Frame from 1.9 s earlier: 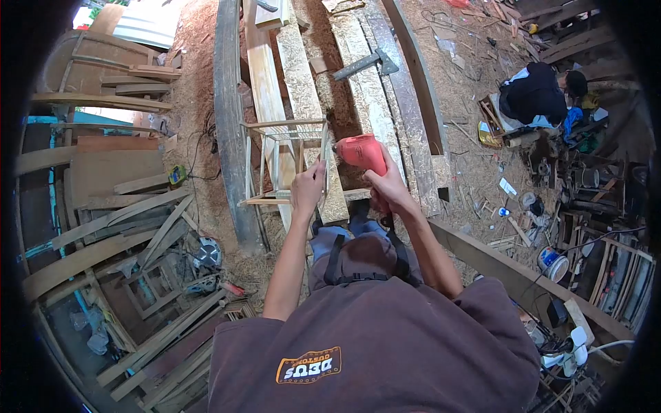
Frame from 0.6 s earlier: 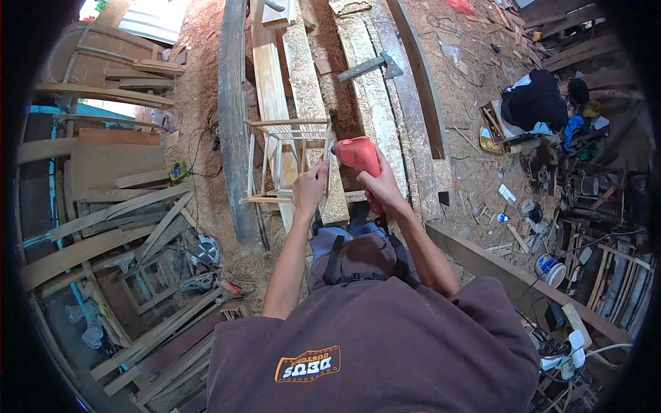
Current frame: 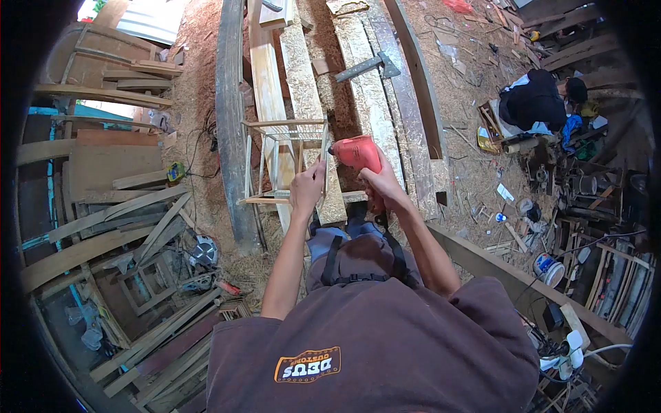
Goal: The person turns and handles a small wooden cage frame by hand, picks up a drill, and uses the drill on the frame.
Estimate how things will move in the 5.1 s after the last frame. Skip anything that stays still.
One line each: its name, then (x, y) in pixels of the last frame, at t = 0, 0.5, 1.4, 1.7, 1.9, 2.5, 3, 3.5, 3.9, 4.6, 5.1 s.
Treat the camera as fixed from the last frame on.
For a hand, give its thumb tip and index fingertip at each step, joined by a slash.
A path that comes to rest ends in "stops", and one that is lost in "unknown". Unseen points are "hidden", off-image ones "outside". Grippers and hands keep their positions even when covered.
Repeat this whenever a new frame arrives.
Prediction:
red electric drill: (358, 156) (349, 150) (348, 150) (352, 148) (365, 146) (354, 154) (350, 154) (342, 153) (343, 152) (371, 156) (355, 163)
right hand: (363, 174)/(366, 145) (353, 166)/(353, 140) (350, 165)/(349, 140) (356, 166)/(356, 136) (367, 166)/(374, 131) (359, 173)/(361, 142) (355, 172)/(355, 143) (343, 169)/(348, 139) (348, 168)/(348, 140) (374, 179)/(384, 144) (362, 184)/(365, 152)

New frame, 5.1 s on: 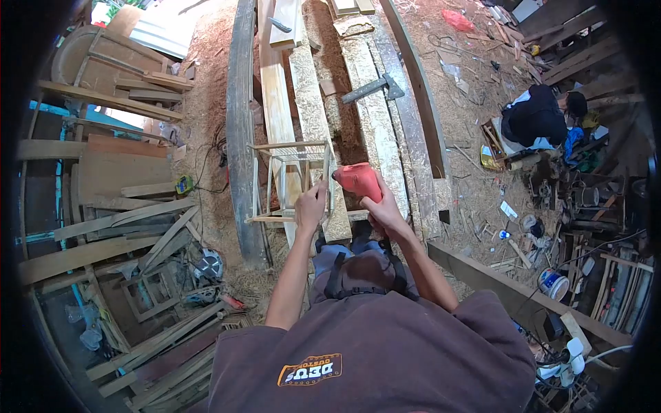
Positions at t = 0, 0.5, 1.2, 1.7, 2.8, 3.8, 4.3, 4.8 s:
small wooden cage frame: (292, 181) (291, 181) (291, 181) (292, 180) (297, 187) (316, 159) (323, 121) (333, 116)
red electric drill: (359, 182) (357, 182) (359, 180) (363, 178) (367, 178) (396, 164) (389, 142) (384, 151)
left hand: (324, 183)/(324, 185) (324, 182)/(321, 181) (325, 182)/(324, 181) (325, 181)/(324, 184) (308, 186)/(311, 190) (326, 187)/(328, 188) (329, 153)/(326, 147) (326, 148)/(323, 143)
right hand: (366, 202)/(370, 171) (363, 199)/(366, 169) (364, 197)/(366, 170) (369, 196)/(372, 169) (374, 200)/(380, 168) (393, 189)/(403, 162) (398, 165)/(385, 151) (393, 174)/(384, 160)

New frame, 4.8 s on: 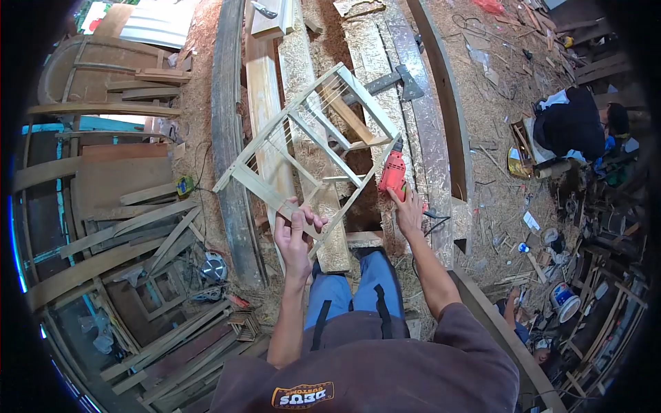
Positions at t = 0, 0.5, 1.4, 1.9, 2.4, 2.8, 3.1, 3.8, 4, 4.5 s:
small wooden cage frame: (308, 157) (265, 183) (196, 290) (134, 300) (110, 274) (111, 257) (103, 217) (92, 292) (101, 303) (127, 309)
red electric drill: (393, 173) (392, 207) stops
left hand: (295, 211)/(296, 197) (247, 261)/(252, 240) (125, 320)/(124, 300) (121, 314)/(132, 312) (122, 305)/(119, 291) (125, 289)/(117, 261) (119, 277)/(113, 245) (108, 327)/(99, 320) (121, 315)/(114, 302) (130, 309)/(126, 294)
right hand: (402, 204)/(392, 186) (337, 216)/(343, 188) (212, 319)/(218, 314) (200, 341)/(191, 344) (186, 333)/(171, 335) (176, 335)/(154, 326) (191, 311)/(169, 306) (187, 326)/(168, 319) (182, 354)/(163, 343) (214, 360)/(195, 365)

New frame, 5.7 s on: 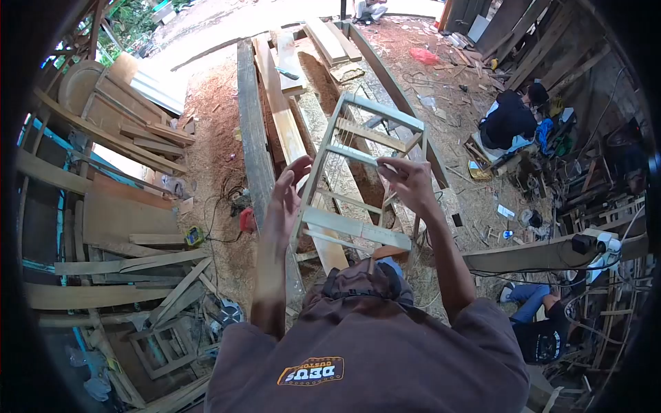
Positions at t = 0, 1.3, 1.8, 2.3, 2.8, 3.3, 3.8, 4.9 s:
small wooden cage frame: (362, 178) (324, 197) (312, 199) (360, 170) (375, 138) (363, 144) (352, 178) (341, 143)
left hand: (289, 171)/(304, 159) (334, 209)/(350, 201) (306, 207)/(331, 201) (310, 223)/(309, 213) (325, 211)/(327, 203) (324, 223)/(324, 224) (343, 235)/(334, 237) (305, 156)/(301, 153)
right hand: (380, 175)/(379, 162) (370, 204)/(368, 190) (364, 199)/(360, 185) (360, 194)/(358, 174) (359, 196)/(349, 185) (357, 200)/(341, 183) (368, 191)/(354, 181) (368, 173)/(359, 169)

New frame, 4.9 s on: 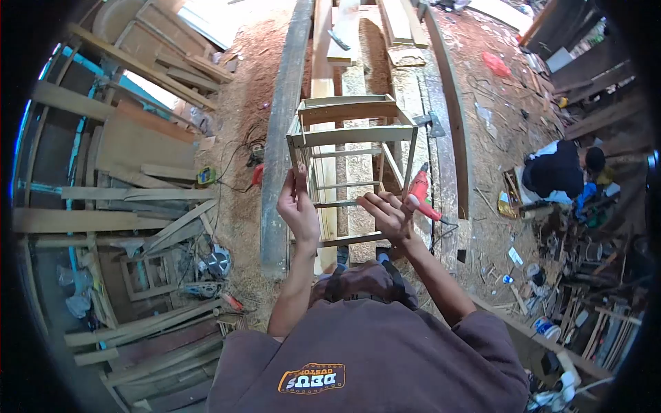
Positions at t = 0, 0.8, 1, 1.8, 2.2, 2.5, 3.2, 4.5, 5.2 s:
small wooden cage frame: (351, 165) (323, 146) (320, 168) (326, 176) (317, 174) (319, 185) (328, 177) stops
left hand: (300, 174)/(300, 165) (305, 208)/(301, 201) (307, 226)/(304, 224) (316, 228)/(315, 235) (313, 220)/(316, 231) (322, 226)/(324, 236) (316, 221)/(309, 228) (364, 210)/(366, 201) (406, 199)/(407, 197)
right hand: (372, 205)/(363, 200) (374, 154)/(369, 145) (362, 172)/(361, 161) (362, 181)/(375, 166) (345, 181)/(370, 153) (350, 182)/(361, 160) (364, 185)/(375, 171) (398, 209)/(409, 197) (419, 209)/(431, 190)

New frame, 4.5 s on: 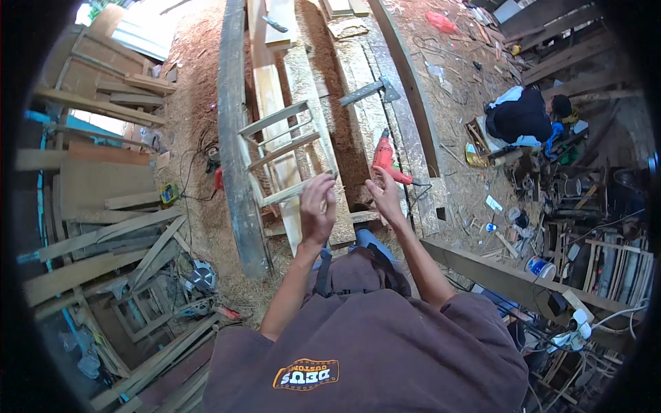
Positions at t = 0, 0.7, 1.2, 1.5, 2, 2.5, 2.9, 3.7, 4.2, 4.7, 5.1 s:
small wooden cage frame: (289, 163) (289, 163) (289, 163) (289, 163) (294, 154) (304, 154) stops
red electric drill: (384, 157) (385, 156) (411, 165) (397, 197) (331, 220) (318, 212) (312, 210) (316, 214) (317, 214) (313, 215) (310, 213)
left hand: (332, 191)/(332, 181) (373, 169)/(373, 167) (395, 174)/(395, 171) (361, 203)/(363, 195) (254, 219)/(258, 212) (260, 195)/(254, 184) (262, 193)/(254, 183) (263, 195)/(260, 189) stops
right hand: (368, 182)/(375, 167) (388, 176)/(396, 155) (406, 182)/(418, 165) (396, 212)/(405, 193) (338, 238)/(340, 212) (326, 227)/(328, 223) (320, 226)/(321, 219) (326, 230)/(327, 218) (326, 230)/(328, 214) (324, 231)/(323, 218) (319, 227)/(319, 215)

